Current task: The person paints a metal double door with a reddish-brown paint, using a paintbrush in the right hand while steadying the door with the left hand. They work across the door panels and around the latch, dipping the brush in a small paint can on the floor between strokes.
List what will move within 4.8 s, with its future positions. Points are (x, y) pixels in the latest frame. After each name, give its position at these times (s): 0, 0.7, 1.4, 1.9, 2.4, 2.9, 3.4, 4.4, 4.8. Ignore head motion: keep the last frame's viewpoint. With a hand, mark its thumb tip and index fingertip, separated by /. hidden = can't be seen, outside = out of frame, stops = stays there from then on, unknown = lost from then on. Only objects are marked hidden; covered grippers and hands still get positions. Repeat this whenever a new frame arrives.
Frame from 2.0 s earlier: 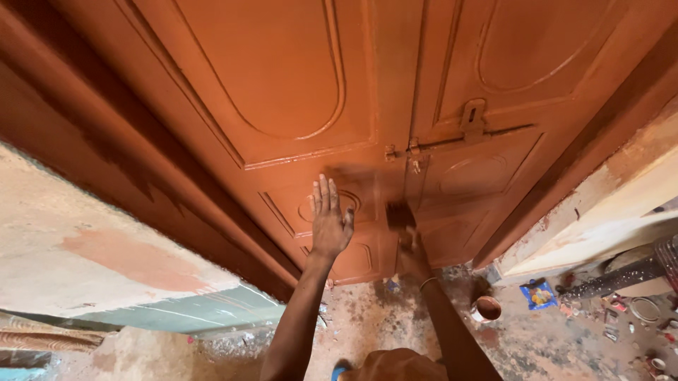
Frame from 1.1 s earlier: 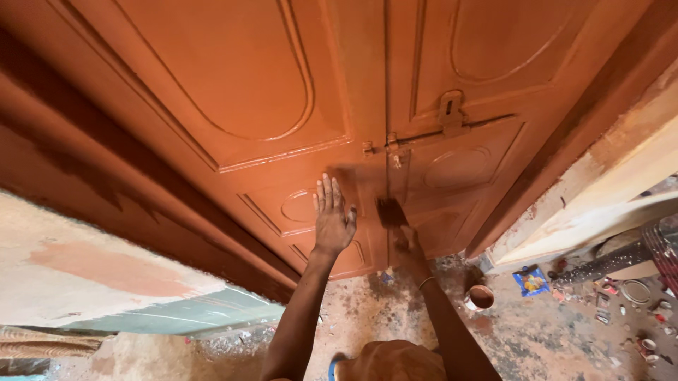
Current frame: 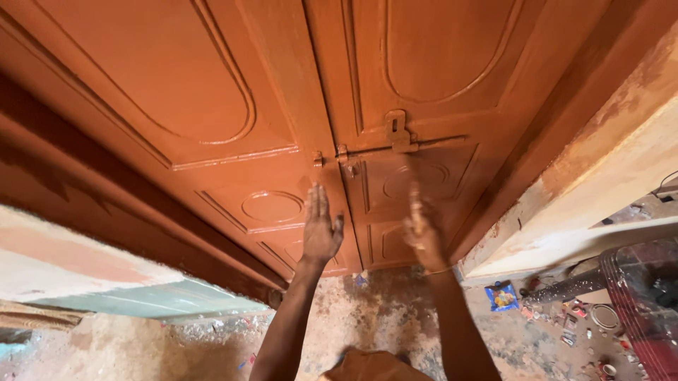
wooden-handled paintbrush: (414, 195) (444, 195) (455, 202) (464, 177) (364, 203) (460, 180) (358, 206) (367, 226) (380, 198)
left hand: (339, 214)/(320, 186) (391, 148)/(380, 124) (381, 218)/(373, 190) (373, 192)/(356, 163) (340, 185)/(317, 160) (347, 188)/(326, 162) (334, 195)/(310, 170) (334, 204)/(312, 180) (334, 205)/(313, 181)
right hand: (420, 210)/(415, 198) (439, 223)/(442, 211) (455, 230)/(457, 216) (460, 198)/(461, 188) (377, 219)/(367, 209) (450, 207)/(451, 199) (363, 233)/(364, 220) (365, 231)/(367, 216) (384, 209)/(381, 196)

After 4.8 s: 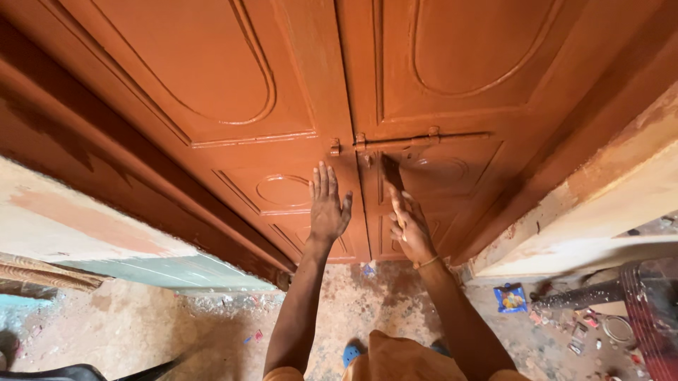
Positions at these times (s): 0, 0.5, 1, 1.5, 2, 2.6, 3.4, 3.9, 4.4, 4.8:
wooden-handled paintbrush: (395, 190) (384, 188) (356, 185) (354, 188) (376, 185) (381, 172) (384, 163) (405, 155) (369, 183) (369, 185)
left hand: (349, 194)/(328, 168) (347, 192)/(328, 165) (340, 192)/(319, 166) (327, 192)/(308, 168) (333, 193)/(315, 169) (339, 194)/(321, 170) (328, 195)/(307, 171) (331, 191)/(311, 166) (345, 189)/(326, 161) (347, 185)/(328, 158)
right hand: (399, 202)/(396, 188) (386, 215)/(389, 194) (359, 216)/(364, 192) (352, 223)/(362, 195) (384, 215)/(381, 193) (387, 207)/(377, 175) (384, 165)/(389, 160) (404, 159)/(409, 154) (370, 204)/(369, 190) (370, 209)/(367, 195)

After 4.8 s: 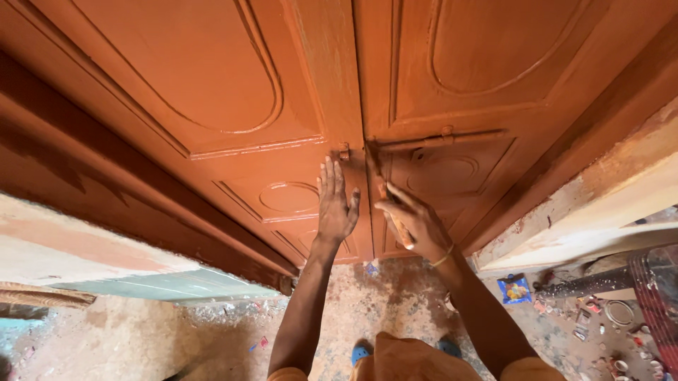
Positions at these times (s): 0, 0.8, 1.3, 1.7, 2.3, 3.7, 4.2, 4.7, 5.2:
wooden-handled paintbrush: (382, 189) (398, 194) (393, 198) (383, 215) (379, 206) (398, 184) (397, 210) (460, 175) (545, 161)
left hand: (356, 189)/(334, 161) (353, 193)/(335, 163) (348, 191)/(328, 161) (352, 196)/(334, 166) (348, 198)/(329, 170) (338, 198)/(325, 167) (359, 194)/(344, 161) (393, 189)/(375, 158) (429, 182)/(412, 148)
right hand: (384, 215)/(381, 200) (397, 210)/(400, 199) (387, 217)/(393, 203) (383, 231)/(381, 221) (378, 231)/(377, 221) (388, 207)/(389, 201) (392, 231)/(390, 220) (455, 210)/(457, 200) (541, 193)/(539, 184)

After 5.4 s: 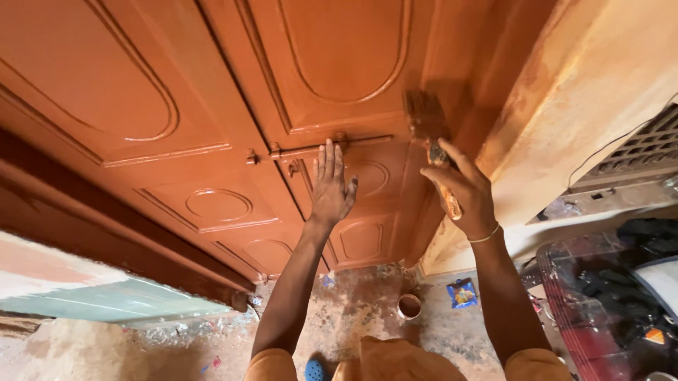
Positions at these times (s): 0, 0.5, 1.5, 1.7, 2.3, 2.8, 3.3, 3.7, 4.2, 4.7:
wooden-handled paintbrush: (433, 146) (423, 180) (420, 199) (427, 155) (411, 208) (473, 105) (426, 214) (498, 145) (430, 216) (508, 22)
left hand: (352, 178)/(335, 146) (367, 170)/(347, 138) stops
right hand: (434, 177)/(427, 167) (427, 200)/(415, 194) (416, 207)/(407, 202) (431, 177)/(420, 167) (408, 215)/(395, 209) (463, 137)/(461, 134) (423, 218)/(420, 211) (493, 177)/(487, 165) (432, 224)/(423, 218) (495, 52)/(493, 50)

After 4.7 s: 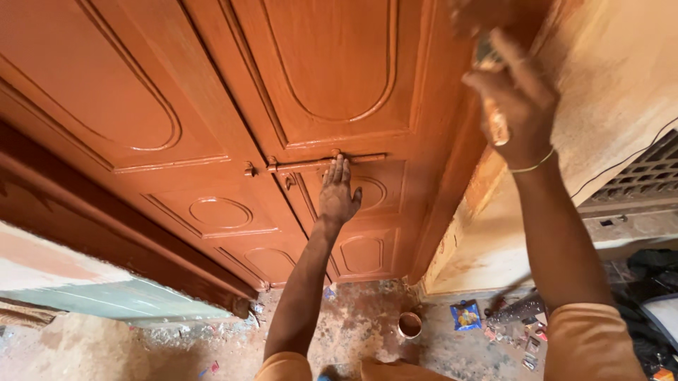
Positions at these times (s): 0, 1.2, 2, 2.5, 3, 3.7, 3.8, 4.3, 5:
wooden-handled paintbrush: (485, 51) (367, 136) (340, 46) (372, 160) (359, 168) (430, 159) (401, 142) (330, 108) (267, 117)
left hand: (361, 188)/(344, 156) (284, 146)/(251, 108) (277, 151)/(244, 113) (262, 145)/(236, 112) (265, 153)/(239, 118) (232, 154)/(200, 119) (231, 152)/(200, 115) (213, 141)/(175, 104) (225, 127)/(183, 90)
right hand: (474, 78)/(471, 77) (375, 170)/(358, 156) (341, 75)/(330, 60) (369, 175)/(366, 172) (347, 181)/(346, 177) (416, 174)/(418, 170) (388, 161)/(386, 159) (326, 132)/(326, 132) (275, 138)/(277, 132)

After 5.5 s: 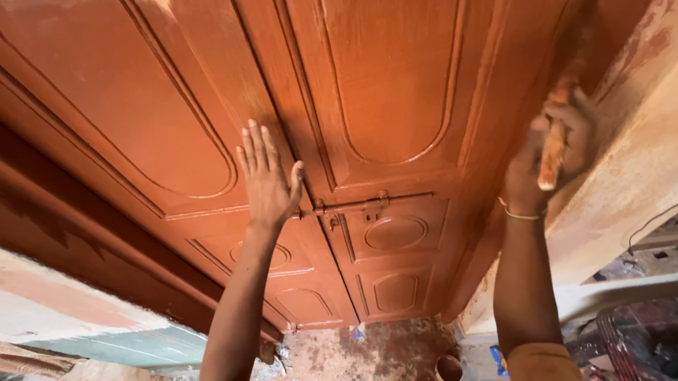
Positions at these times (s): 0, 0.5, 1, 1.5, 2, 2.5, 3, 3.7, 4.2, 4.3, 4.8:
wooden-handled paintbrush: (560, 106) (477, 75) (209, 144) (439, 130) (282, 195) (285, 178) (292, 206) (269, 157) (291, 277) (285, 263) (247, 214)
left hand: (298, 159)/(262, 126) (273, 158)/(233, 125) (224, 167)/(181, 134) (243, 171)/(204, 140) (236, 188)/(198, 160) (244, 198)/(211, 168) (250, 196)/(217, 165) (236, 207)/(205, 178) (226, 221)/(198, 193) (224, 223)/(196, 195) (211, 233)/(184, 208)
right hand: (542, 114)/(549, 107) (457, 69)/(468, 66) (217, 171)/(214, 162) (447, 148)/(453, 139) (280, 229)/(276, 219) (287, 199)/(282, 196) (298, 235)/(287, 226) (265, 196)/(266, 184) (292, 293)/(287, 288) (283, 279)/(279, 275) (242, 244)/(238, 240)

